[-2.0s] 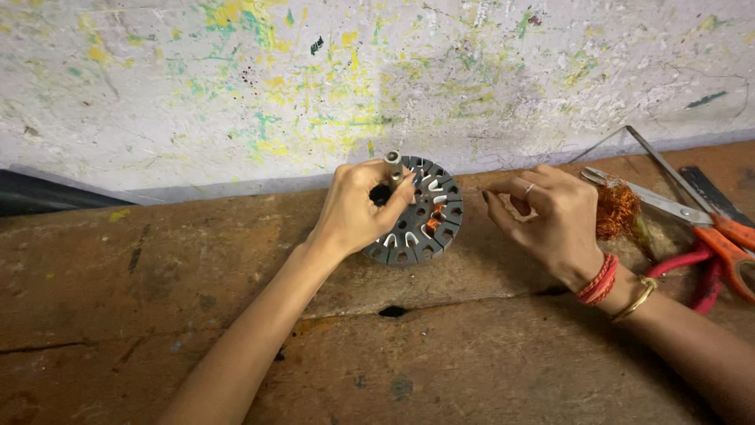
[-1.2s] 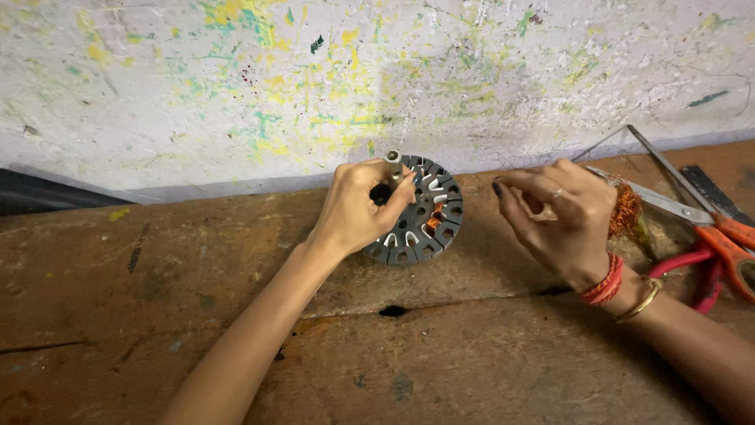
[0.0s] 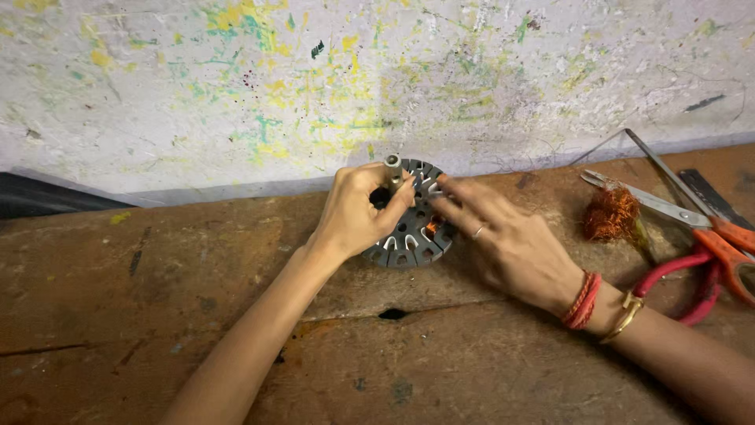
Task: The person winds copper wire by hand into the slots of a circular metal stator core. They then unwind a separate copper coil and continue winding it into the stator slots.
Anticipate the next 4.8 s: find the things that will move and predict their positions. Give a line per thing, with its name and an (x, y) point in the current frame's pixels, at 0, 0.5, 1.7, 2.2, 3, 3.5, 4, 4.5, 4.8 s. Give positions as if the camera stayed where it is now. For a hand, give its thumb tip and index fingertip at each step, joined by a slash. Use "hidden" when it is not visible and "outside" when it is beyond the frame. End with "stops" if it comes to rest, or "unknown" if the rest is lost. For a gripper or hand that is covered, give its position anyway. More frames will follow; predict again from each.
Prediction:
thin copper wire strand: hidden hidden (462, 198) (467, 221) (463, 235) (471, 222) (474, 213) (462, 211) (461, 209)
right hand: (489, 242)/(435, 196) (476, 241)/(446, 199) (480, 200)/(474, 191) (490, 228)/(482, 219) (489, 256)/(491, 252) (496, 228)/(512, 222) (503, 204)/(506, 194) (467, 231)/(452, 177) (474, 214)/(476, 217)

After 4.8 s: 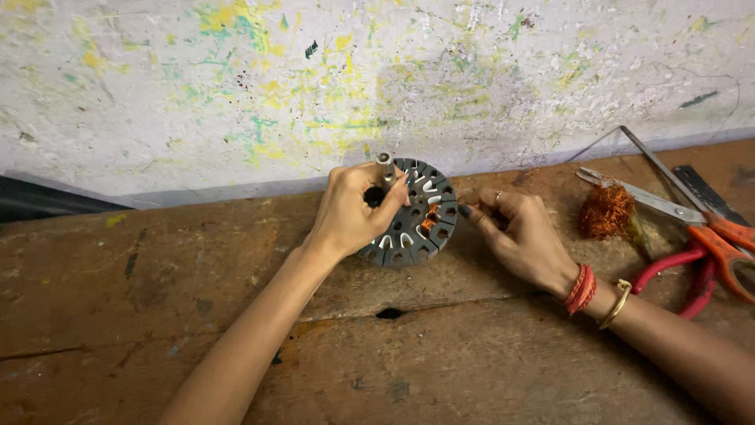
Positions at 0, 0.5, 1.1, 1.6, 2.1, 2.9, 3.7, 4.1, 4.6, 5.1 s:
thin copper wire strand: (459, 208) (456, 202) (465, 219) (474, 206) (480, 200) (476, 195) (446, 210) (455, 221) (463, 215) (466, 197)
right hand: (472, 212)/(474, 215) (482, 209)/(466, 200) (494, 229)/(482, 231) (507, 190)/(493, 203) (525, 181)/(514, 202) (507, 189)/(490, 181) (470, 235)/(451, 209) (478, 239)/(466, 226) (488, 225)/(478, 218) (502, 191)/(488, 180)

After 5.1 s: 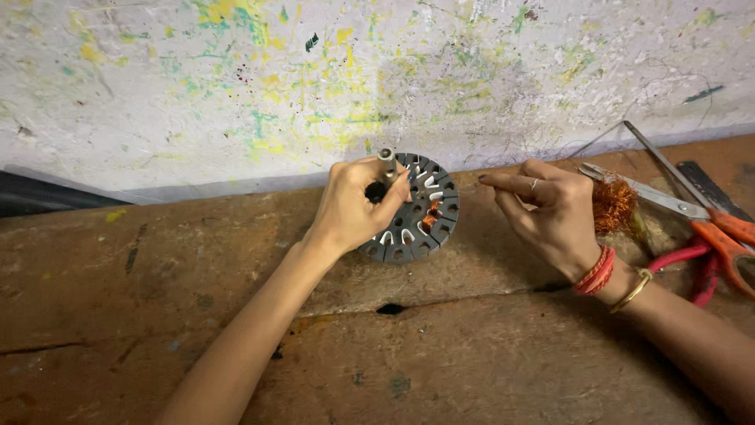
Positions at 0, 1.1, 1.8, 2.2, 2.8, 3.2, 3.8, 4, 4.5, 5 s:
thin copper wire strand: (467, 192) (464, 192) (449, 200) (455, 197) (462, 221) (471, 210) (477, 188) (476, 187) (479, 186) (472, 196)
right hand: (503, 186)/(489, 175) (507, 166)/(511, 163) (471, 217)/(452, 194) (478, 207)/(470, 200) (491, 250)/(496, 239) (498, 207)/(499, 211) (513, 173)/(506, 165) (510, 170)/(507, 168) (526, 170)/(521, 170) (500, 190)/(494, 196)

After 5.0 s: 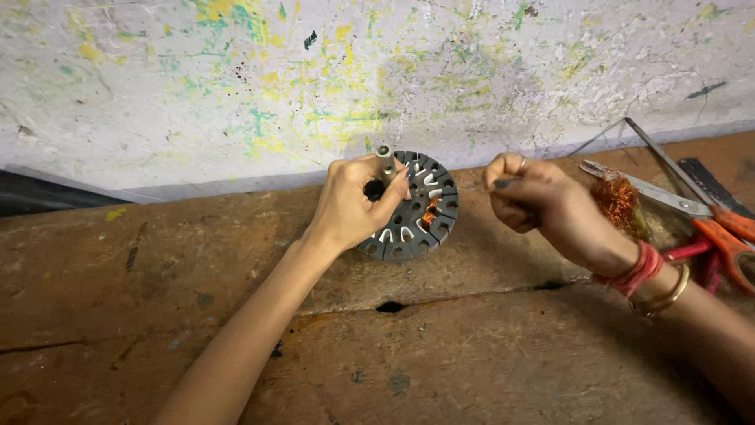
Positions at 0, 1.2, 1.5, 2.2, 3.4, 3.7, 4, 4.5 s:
right hand: (501, 187)/(495, 193) (480, 192)/(481, 211) (491, 187)/(481, 201) (495, 180)/(489, 202) (497, 177)/(480, 191) (507, 180)/(498, 201) (495, 193)/(503, 218) (484, 207)/(492, 202)

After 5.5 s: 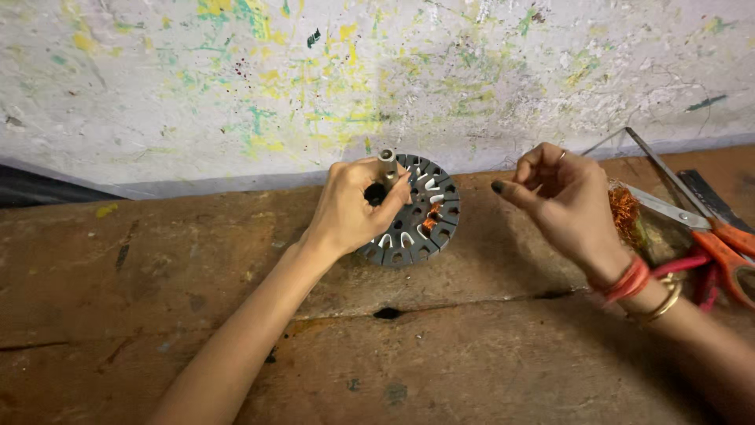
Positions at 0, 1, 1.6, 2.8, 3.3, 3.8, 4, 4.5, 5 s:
thin copper wire strand: (473, 196) (473, 197) (472, 195) (465, 195) (458, 224) (462, 216) (463, 199) (466, 196) (474, 193)
right hand: (503, 182)/(517, 184) (497, 187)/(498, 164) (493, 179)/(481, 167) (478, 241)/(486, 242) (476, 240)/(491, 243) (481, 218)/(475, 216) (489, 201)/(477, 194) (499, 185)/(488, 184) (515, 178)/(507, 179)

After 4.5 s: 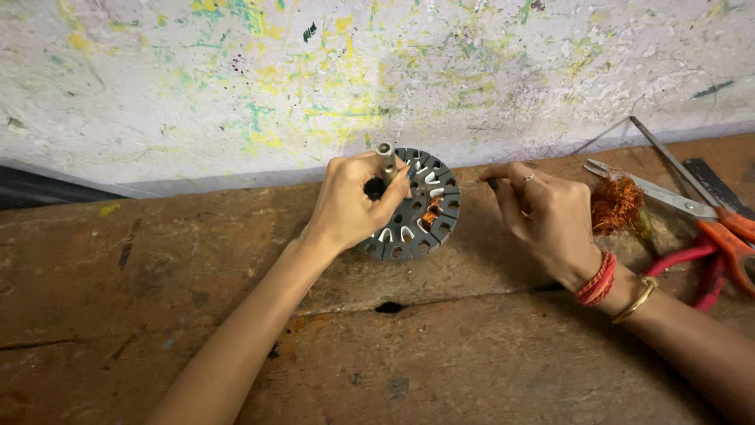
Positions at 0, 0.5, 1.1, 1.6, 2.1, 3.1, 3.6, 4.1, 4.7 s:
right hand: (501, 177)/(491, 176) (518, 170)/(510, 171) (497, 195)/(486, 204) (482, 213)/(471, 208) (483, 202)/(482, 192) (486, 206)/(509, 230) (473, 210)/(486, 181) (483, 196)/(484, 191) (482, 196)/(484, 187)

